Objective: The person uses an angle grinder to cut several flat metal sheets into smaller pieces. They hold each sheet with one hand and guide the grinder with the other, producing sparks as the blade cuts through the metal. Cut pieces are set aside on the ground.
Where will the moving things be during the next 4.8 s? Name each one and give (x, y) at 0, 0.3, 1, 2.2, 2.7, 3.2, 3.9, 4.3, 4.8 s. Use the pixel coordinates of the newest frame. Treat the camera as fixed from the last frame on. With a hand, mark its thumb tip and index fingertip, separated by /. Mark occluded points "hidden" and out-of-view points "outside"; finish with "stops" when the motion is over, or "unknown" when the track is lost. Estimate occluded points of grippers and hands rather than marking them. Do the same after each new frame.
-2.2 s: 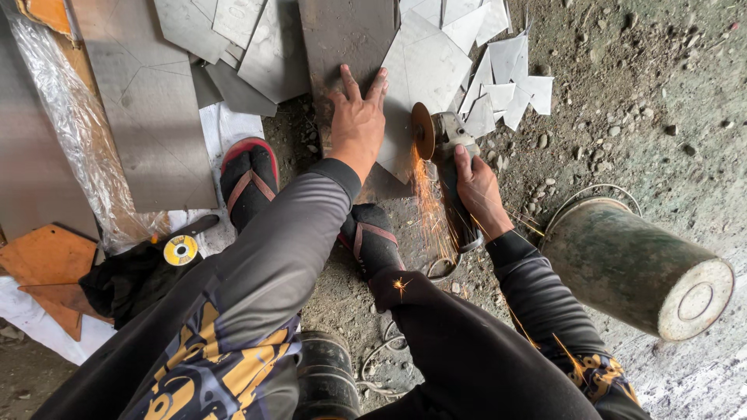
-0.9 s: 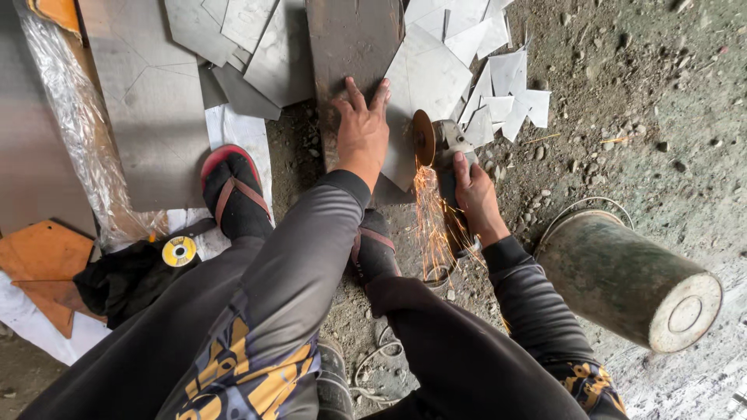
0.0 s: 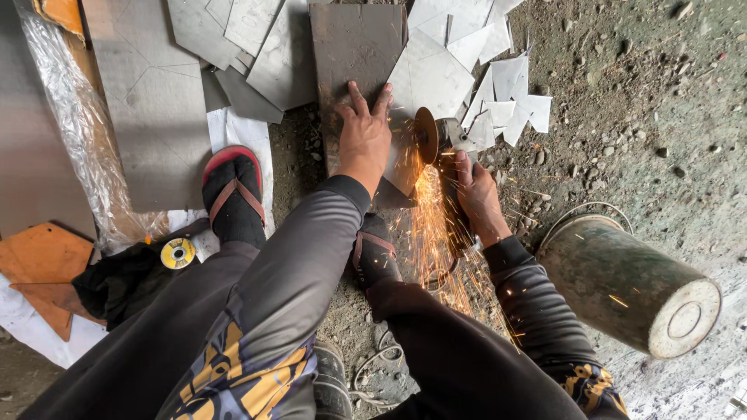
angle grinder: (452, 162) (453, 162) (452, 158) (452, 151) (452, 147) (453, 144) (453, 142) stops
left hand: (376, 131)/(386, 94) (376, 132)/(386, 95) (377, 131)/(386, 95) (374, 133)/(380, 100) (374, 136)/(372, 117) (373, 134)/(373, 114) (375, 134)/(374, 115) (375, 135)/(375, 112) (376, 131)/(385, 99)
right hand: (462, 155)/(457, 168) (460, 153)/(461, 175) (461, 149)/(460, 169) (461, 141)/(457, 153) (462, 138)/(459, 155) (462, 135)/(461, 156) (463, 132)/(463, 153) (462, 130)/(464, 149) (462, 125)/(459, 148)

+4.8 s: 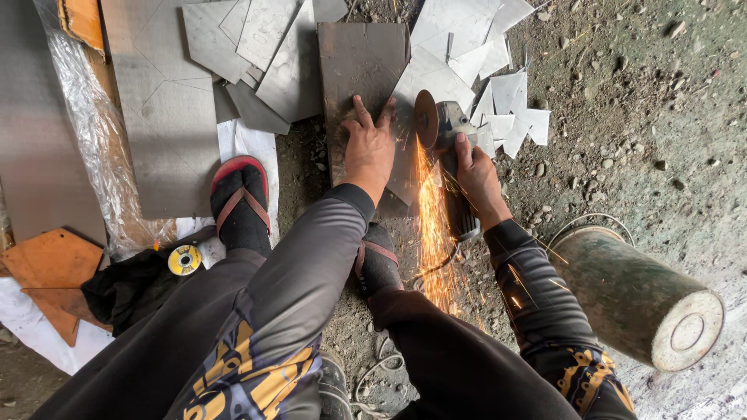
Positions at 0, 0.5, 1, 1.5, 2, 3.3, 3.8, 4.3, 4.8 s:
angle grinder: (453, 147) (453, 144) (454, 155) (455, 168) (452, 163) (455, 147) stops
angular gray metal sheet: (414, 118) (414, 118) (414, 121) (412, 135) (412, 134) (412, 134) (409, 138) stops
left hand: (378, 141)/(387, 110) (377, 145)/(379, 123) (379, 143)/(388, 120) (377, 143)/(396, 114) (377, 148)/(397, 116) (380, 152)/(393, 123) (385, 149)/(391, 127) (385, 152)/(396, 123) (382, 145)/(389, 126)
right hand: (461, 135)/(458, 158) (462, 134)/(461, 154) (463, 145)/(465, 165) (465, 157)/(461, 180) (463, 154)/(459, 179) (465, 138)/(462, 160) (462, 137)/(456, 157) stops

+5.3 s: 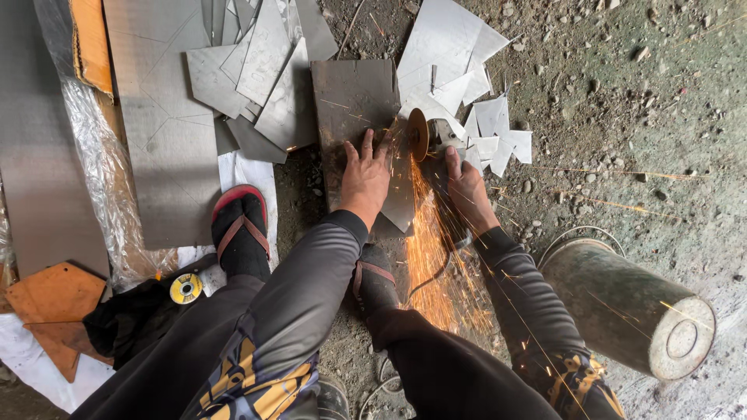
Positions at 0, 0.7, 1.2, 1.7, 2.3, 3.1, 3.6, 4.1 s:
angle grinder: (442, 161) (442, 158) (441, 155) (442, 150) (440, 150) (437, 144) (472, 206) (464, 274)
angular gray metal sheet: (400, 171) (398, 175) (398, 176) (397, 176) (395, 180) (393, 180) (396, 183) (399, 199)
left hand: (380, 175)/(388, 151) (378, 172)/(387, 147) (378, 174)/(388, 146) (384, 178)/(385, 157) (375, 177)/(387, 149) (377, 176)/(385, 150) (375, 177)/(389, 148) (393, 200)/(399, 171)
right hand: (451, 151)/(448, 167) (450, 146)/(450, 171) (451, 143)/(448, 167) (450, 139)/(451, 165) (448, 139)/(447, 166) (444, 131)/(442, 157) (498, 197)/(469, 206) (488, 266)/(460, 275)

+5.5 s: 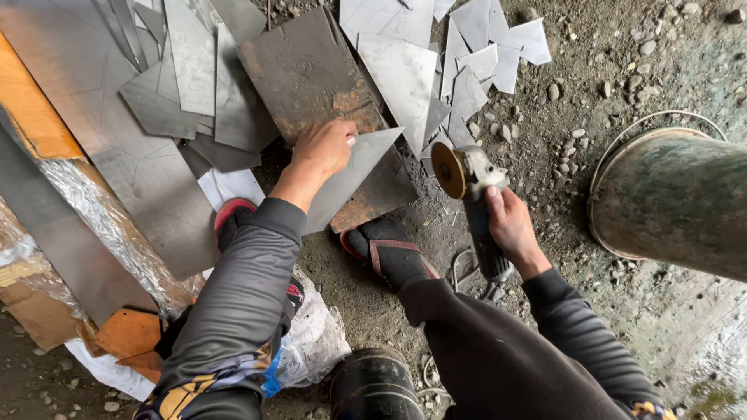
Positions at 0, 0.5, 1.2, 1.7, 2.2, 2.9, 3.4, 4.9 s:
angle grinder: (476, 198) (455, 173) (451, 166) (451, 162) (451, 164) (449, 166) (474, 178) (452, 178)
angular gray metal sheet: (354, 169) (354, 167) (354, 168) (353, 164) (355, 161) (357, 161) (338, 134) (355, 135)
left hand: (350, 139)/(353, 137) (346, 143)/(351, 140) (349, 139)/(351, 140) (345, 140)/(350, 143) (344, 138)/(352, 137) (341, 141)/(348, 140) (304, 145)/(306, 147) (344, 157)/(334, 165)
right hand: (493, 187)/(483, 194) (465, 161)/(467, 175) (462, 154)/(460, 172) (461, 149)/(457, 165) (459, 153)/(458, 166) (455, 152)/(461, 170) (491, 166)/(478, 182) (460, 166)/(458, 173)

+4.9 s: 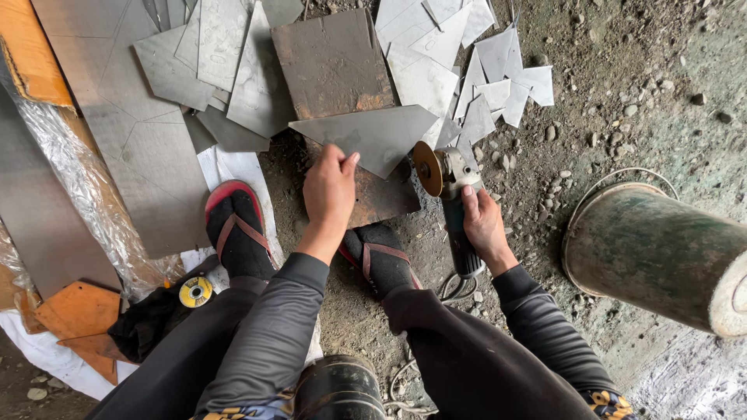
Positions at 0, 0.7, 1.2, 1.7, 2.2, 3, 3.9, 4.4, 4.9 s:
angle grinder: (455, 196) (453, 192) (455, 188) (457, 186) (458, 180) (458, 175) (460, 168) (458, 170) (459, 162)
left hand: (358, 155)/(345, 161) (376, 169)/(371, 146) (377, 168)/(373, 145) (378, 168)/(375, 146) (378, 168)/(376, 147) (374, 165)/(375, 145) (374, 165)/(376, 145) (376, 164)/(374, 143) (376, 167)/(374, 157)
right hand: (468, 186)/(460, 192) (464, 182)/(463, 183) (463, 178)/(465, 181) (465, 176)/(466, 183) (467, 174)/(466, 184) (466, 168)/(465, 174) (468, 161)/(469, 169) (462, 160)/(461, 171) (466, 152)/(462, 161)

